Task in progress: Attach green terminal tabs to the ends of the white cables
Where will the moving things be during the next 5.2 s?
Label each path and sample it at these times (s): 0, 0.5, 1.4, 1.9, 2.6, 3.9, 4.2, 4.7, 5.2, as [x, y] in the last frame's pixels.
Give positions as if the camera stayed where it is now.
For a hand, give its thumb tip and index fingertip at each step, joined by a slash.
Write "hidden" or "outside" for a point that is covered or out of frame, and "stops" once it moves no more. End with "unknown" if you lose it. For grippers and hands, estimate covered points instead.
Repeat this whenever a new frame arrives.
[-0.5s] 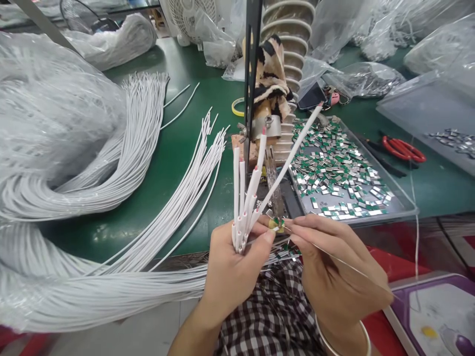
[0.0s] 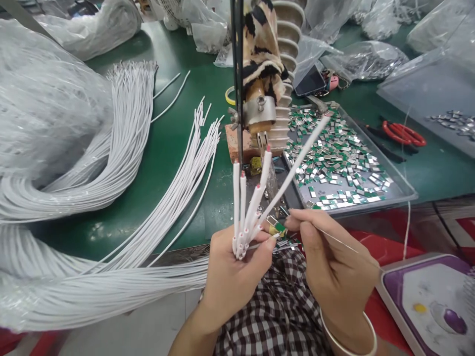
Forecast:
bunch of white cables: [242, 237] [270, 277] [249, 262] [253, 255] [241, 253] [240, 229] [239, 226] [236, 222] [239, 228]
thin solder wire: [334, 238] [403, 273] [350, 300] [348, 284] [342, 216] [356, 254] [359, 262] [346, 279] [336, 280]
left hand: [269, 238]/[274, 248] [280, 265]/[299, 272] [276, 256]/[281, 267] [273, 248]/[276, 271] [273, 248]/[280, 249] [264, 226]/[274, 240] [263, 227]/[271, 243] [263, 221]/[271, 237] [263, 227]/[273, 240]
right hand: [299, 228]/[290, 217] [348, 267]/[333, 248] [288, 261]/[281, 261] [289, 255]/[285, 261] [311, 190]/[314, 194] [318, 223]/[313, 209] [298, 228]/[299, 225] [288, 217]/[286, 215] unknown

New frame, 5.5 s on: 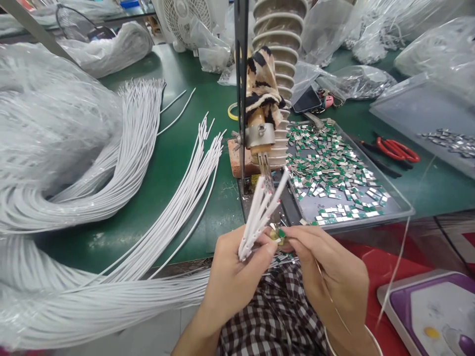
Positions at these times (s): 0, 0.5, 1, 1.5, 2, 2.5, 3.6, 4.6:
bunch of white cables: [246, 243] [238, 236] [240, 245] [247, 274] [258, 288] [250, 276] [239, 263] [237, 259]
thin solder wire: [331, 299] [328, 283] [340, 296] [362, 283] [346, 312] [340, 300] [357, 235] [323, 304]
green terminal tab: [281, 234] [277, 230] [277, 236] [285, 284] outside [291, 345] [272, 350] [271, 299]
left hand: [269, 242]/[274, 258] [266, 235]/[269, 249] [269, 244]/[270, 256] [271, 269]/[287, 282] [300, 302]/[288, 296] [281, 269]/[281, 286] [263, 253]/[270, 261] [265, 247]/[277, 261]
right hand: [294, 239]/[281, 232] [292, 233]/[284, 234] [310, 242]/[297, 238] [297, 268]/[308, 266] [288, 280]/[285, 287] [292, 269]/[282, 276] [325, 203]/[322, 207] [286, 250]/[287, 248]

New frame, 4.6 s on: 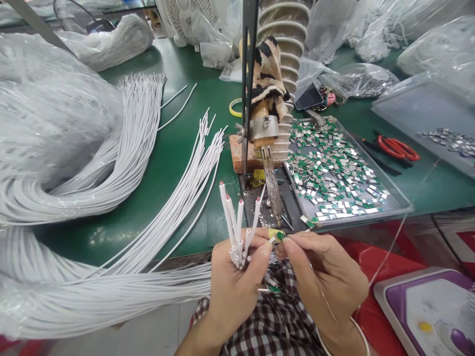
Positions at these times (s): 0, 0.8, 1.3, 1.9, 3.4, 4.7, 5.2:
bunch of white cables: [239, 251] [242, 235] [240, 238] [246, 235] [262, 272] [240, 260] [242, 249]
thin solder wire: [324, 295] [329, 288] [329, 287] [332, 276] [390, 282] [358, 255] [345, 267]
green terminal tab: [273, 290] [275, 270] [274, 276] [267, 270] hidden hidden hidden
green terminal tab: [281, 236] [283, 226] [283, 230] [283, 227] [343, 273] [318, 256] hidden
left hand: [267, 241]/[279, 253] [266, 231]/[276, 246] [267, 232]/[276, 249] [272, 234]/[276, 252] [277, 266]/[292, 272] [279, 264]/[280, 271] [269, 241]/[277, 250]
right hand: [287, 244]/[289, 242] [294, 238]/[293, 239] [295, 245]/[294, 241] [298, 229]/[293, 220] [343, 248]/[333, 248] [319, 215]/[312, 223] [305, 227]/[301, 230]

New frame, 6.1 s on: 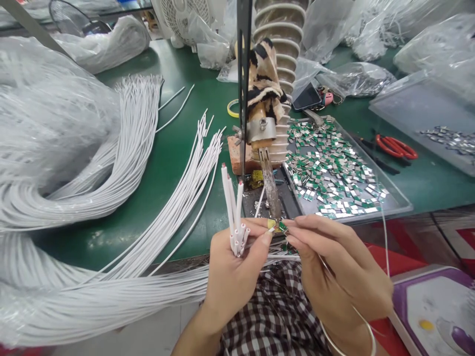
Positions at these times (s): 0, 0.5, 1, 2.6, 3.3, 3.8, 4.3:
bunch of white cables: [237, 236] [237, 241] [240, 233] [208, 291] [235, 286] [239, 268] [235, 251]
thin solder wire: [327, 269] [345, 269] [332, 269] hidden [321, 305] [330, 220] [355, 246]
left hand: [267, 231]/[277, 241] [266, 235]/[275, 246] [269, 233]/[274, 244] [219, 283]/[249, 246] [275, 279]/[276, 284] [271, 264]/[280, 270] [263, 242]/[270, 252]
right hand: [298, 237]/[289, 231] [311, 243]/[298, 245] [295, 234]/[291, 232] [272, 292]/[263, 282] [285, 277]/[275, 287] [310, 193]/[311, 194] [315, 212]/[312, 210]

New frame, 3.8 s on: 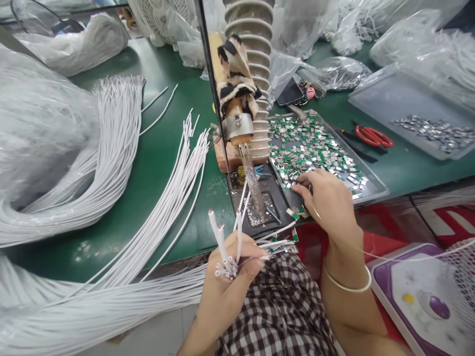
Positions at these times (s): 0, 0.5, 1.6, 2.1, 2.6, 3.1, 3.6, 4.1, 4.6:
bunch of white cables: [228, 263] [224, 247] [226, 237] [225, 229] [222, 229] [234, 237] [226, 228] [223, 234] [216, 265]
thin solder wire: [316, 210] [334, 231] [319, 229] [309, 247] [307, 256] [316, 267] [308, 268] [305, 271] [331, 265]
green terminal tab: hidden [296, 217] [268, 227] [266, 224] [266, 224] [270, 224] [263, 217] [260, 221] [285, 239]
left hand: [259, 256]/[267, 261] [251, 236]/[258, 245] [257, 231]/[262, 242] [256, 227]/[258, 239] [257, 227]/[260, 239] [259, 231]/[265, 239] [257, 224]/[260, 235] [257, 230]/[258, 239] [246, 243]/[265, 251]
right hand: [297, 185]/[297, 186] [299, 202]/[295, 201] [337, 217]/[288, 224] [285, 220]/[281, 219] [282, 225]/[277, 223] [280, 222]/[273, 232] [281, 223]/[277, 216] [282, 232]/[277, 225] [290, 240]/[293, 245]

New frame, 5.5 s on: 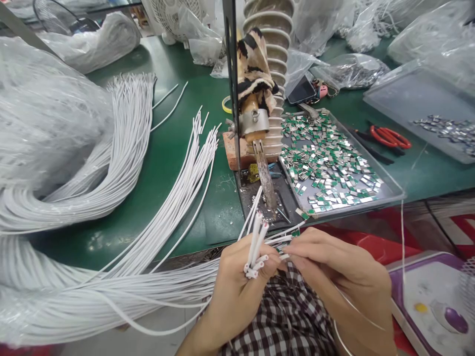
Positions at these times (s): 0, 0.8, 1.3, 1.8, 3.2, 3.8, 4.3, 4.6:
bunch of white cables: [253, 264] [238, 254] [240, 240] [237, 237] [238, 227] [236, 231] [230, 248] [246, 266]
thin solder wire: [349, 301] [338, 214] [333, 264] [331, 275] [323, 262] [325, 267] [351, 248] [329, 290]
green terminal tab: hidden hidden [279, 224] [279, 224] [275, 218] [272, 221] [307, 224] hidden
left hand: [275, 253]/[282, 275] [272, 247]/[279, 247] [263, 231]/[277, 244] [263, 229]/[274, 242] [266, 226]/[272, 238] [265, 231]/[268, 243] [261, 238]/[277, 251] [280, 255]/[282, 264]
right hand: [291, 255]/[285, 263] [301, 189]/[304, 189] [283, 228]/[286, 227] [298, 227]/[292, 211] [291, 224]/[289, 218] [295, 229]/[294, 225] [300, 233]/[307, 229] [283, 253]/[283, 257]

